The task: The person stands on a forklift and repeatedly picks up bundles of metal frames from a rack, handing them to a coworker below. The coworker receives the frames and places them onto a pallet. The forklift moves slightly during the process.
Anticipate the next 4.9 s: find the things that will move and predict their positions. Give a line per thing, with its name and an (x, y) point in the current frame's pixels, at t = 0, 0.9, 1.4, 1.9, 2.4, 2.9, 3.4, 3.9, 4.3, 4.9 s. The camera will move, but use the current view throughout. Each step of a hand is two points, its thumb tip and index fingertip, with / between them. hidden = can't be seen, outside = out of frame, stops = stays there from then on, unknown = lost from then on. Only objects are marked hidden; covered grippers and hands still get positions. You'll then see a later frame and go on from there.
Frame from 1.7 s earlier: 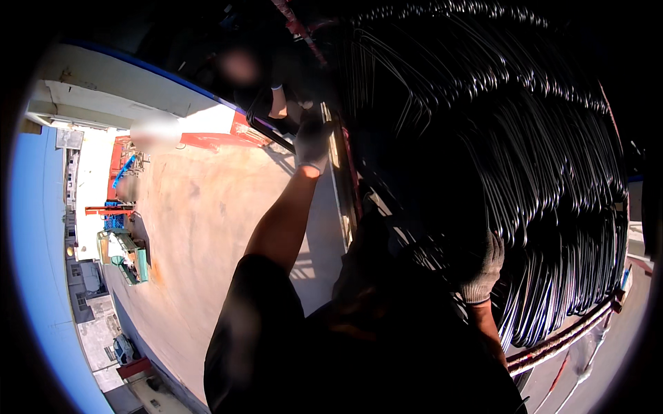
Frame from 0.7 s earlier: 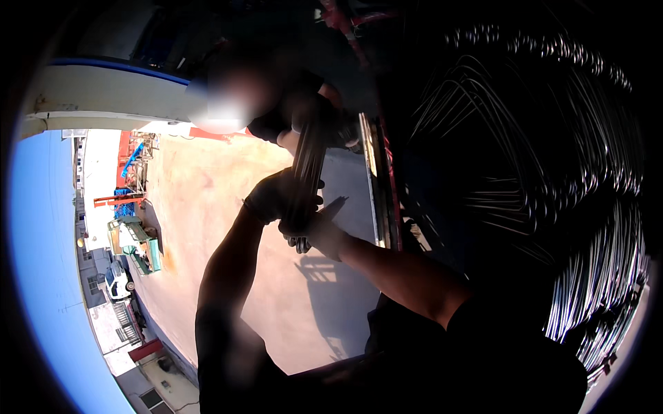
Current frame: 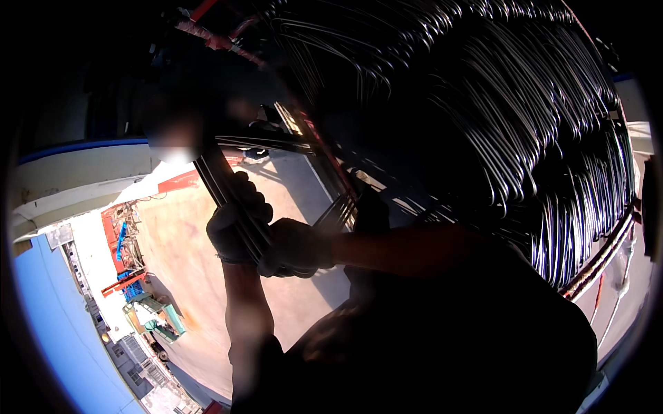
bundle of black bent metal frames: (234, 202) (404, 212) (468, 164) (437, 156) (440, 134) stops
bundle of black bent metal frames: hidden hidden hidden hidden hidden hidden hidden (194, 155) (190, 164) (215, 201)
left hand: (226, 208)/(242, 174) (419, 202)/(421, 182) (460, 146)/(463, 141) (414, 168)/(415, 170) (350, 211)/(354, 213) (317, 211)/(308, 206) (203, 166)/(215, 164) (178, 165)/(183, 170) (160, 156)/(181, 158) (185, 190)/(209, 194)
right hand: (266, 271)/(280, 268) (420, 245)/(409, 241) (474, 206)/(505, 166) (474, 184)/(486, 142) (468, 184)/(487, 143) (461, 181)/(485, 140) (449, 153)/(479, 109) (462, 156)/(485, 118) (474, 160)/(495, 125) (498, 158)/(513, 136)

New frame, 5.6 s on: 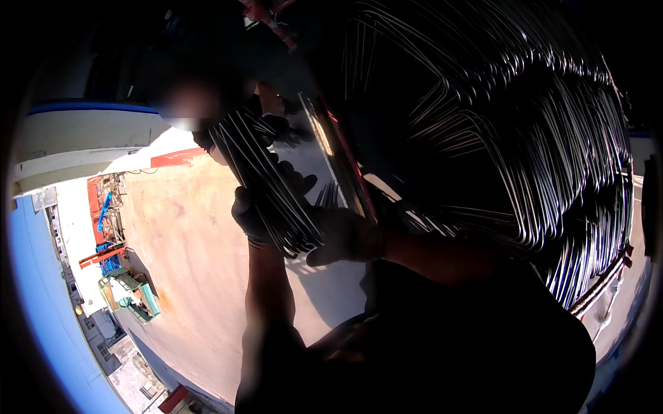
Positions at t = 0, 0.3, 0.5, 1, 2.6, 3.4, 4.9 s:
bundle of black bent metal frames: (267, 186) (266, 236) (311, 284) (431, 241) (476, 195) stops
left hand: (235, 191)/(274, 152) (249, 252)/(262, 189) (317, 308)/(316, 254) (479, 267)/(486, 231) (387, 229)/(384, 229) (290, 197)/(295, 194) (201, 190)/(241, 179)
right hand: (308, 263)/(297, 228) (348, 290)/(334, 244) (371, 293)/(375, 260) (423, 287)/(425, 271) (492, 277)/(503, 258) (485, 178)/(503, 157) (237, 188)/(234, 184)

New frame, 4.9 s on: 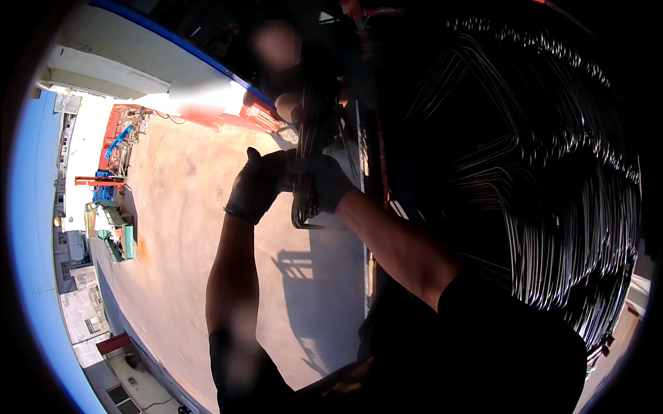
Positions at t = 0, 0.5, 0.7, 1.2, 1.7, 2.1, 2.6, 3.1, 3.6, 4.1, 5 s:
bundle of black bent metal frames: (306, 171) (363, 231) (425, 233) (512, 206) (522, 182) (500, 143) (492, 141) (478, 120) (485, 132) (485, 120) (457, 83)
left hand: (253, 147)/(297, 155) (301, 191)/(343, 156) (344, 177)/(376, 129) (426, 138)/(443, 111) (448, 115)/(456, 97) (462, 101)/(466, 91) (470, 107)/(473, 106) (463, 77)/(464, 73) (472, 125)/(470, 120) (472, 141)/(472, 141) (279, 91)/(269, 88)
right hand: (292, 162)/(288, 157) (314, 286)/(309, 272) (366, 339)/(362, 270) (444, 246)/(440, 225) (447, 220)/(447, 209) (448, 187)/(463, 176) (503, 228)/(518, 192) (510, 257)/(521, 229) (503, 244)/(526, 215) (487, 166)/(513, 131) (434, 121)/(448, 82)

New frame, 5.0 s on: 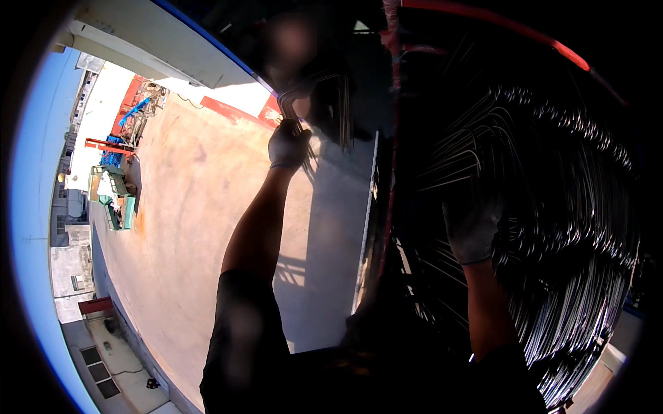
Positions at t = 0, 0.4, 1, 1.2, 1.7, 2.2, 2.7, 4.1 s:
bundle of black bent metal frames: (306, 109) (306, 123) (302, 173) (318, 193) (311, 268) (401, 302) (435, 280) (468, 232)
left hand: (306, 131)/(296, 124) (294, 109)/(282, 100) (316, 147)/(298, 154) (313, 197)/(306, 194) (280, 277)/(314, 264) (379, 300)/(407, 288) (460, 288)/(477, 268) (459, 226)/(462, 218)
right hand: (450, 207)/(475, 174) (334, 191)/(349, 167) (321, 133)/(311, 132) (329, 172)/(318, 166) (290, 285)/(278, 254) (371, 254)/(355, 232) (441, 321)/(435, 305) (463, 258)/(494, 232)

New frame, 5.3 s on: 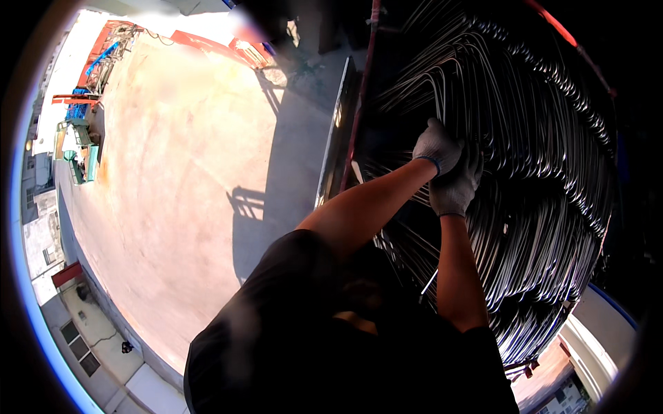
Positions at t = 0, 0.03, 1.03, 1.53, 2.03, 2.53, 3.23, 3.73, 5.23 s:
bundle of black bent metal frames: (442, 116) (442, 118) (439, 140) (435, 134) (455, 86) (453, 75) stops
bundle of black bent metal frames: hidden hidden hidden hidden (310, 14) (292, 7) (335, 31) outside outside
left hand: (460, 142)/(435, 132) (460, 143)/(435, 132) (459, 127)/(433, 110) (453, 139)/(432, 121) (441, 131)/(433, 117) (315, 0)/(303, 0) (339, 36)/(345, 37) outside (444, 5)/(446, 6)
right hand: (437, 159)/(467, 139) (437, 159)/(467, 139) (463, 240)/(477, 211) (456, 228)/(476, 210) (433, 83)/(432, 50) (440, 85)/(432, 55) (440, 87)/(432, 58) (439, 86)/(431, 58) (440, 65)/(438, 50)

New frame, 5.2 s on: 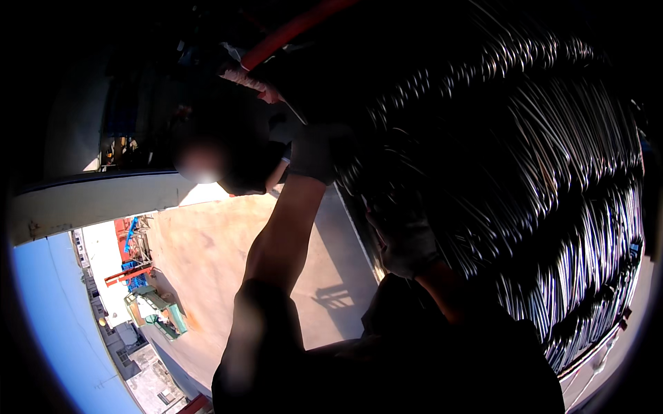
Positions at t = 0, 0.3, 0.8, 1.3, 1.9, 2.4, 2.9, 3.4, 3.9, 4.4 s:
bundle of black bent metal frames: (326, 140) (326, 128) (347, 115) (353, 124) (343, 118) (350, 110) (345, 109) (343, 115) (336, 117) (336, 119)
left hand: (344, 132)/(347, 129) (329, 113)/(336, 112) (366, 100)/(368, 99) (379, 115)/(377, 112) (343, 83)/(338, 75) (356, 76)/(335, 74) (356, 75)/(349, 78) (343, 214)/(343, 209) (382, 205)/(377, 199) (383, 220)/(371, 212)
right hand: (385, 228)/(374, 212) (382, 228)/(376, 214) (388, 235)/(370, 211) (389, 236)/(370, 211) (387, 237)/(366, 213) (369, 226)/(368, 189) (354, 130)/(354, 79) (360, 128)/(355, 80) (348, 129)/(333, 100) (345, 141)/(333, 110)

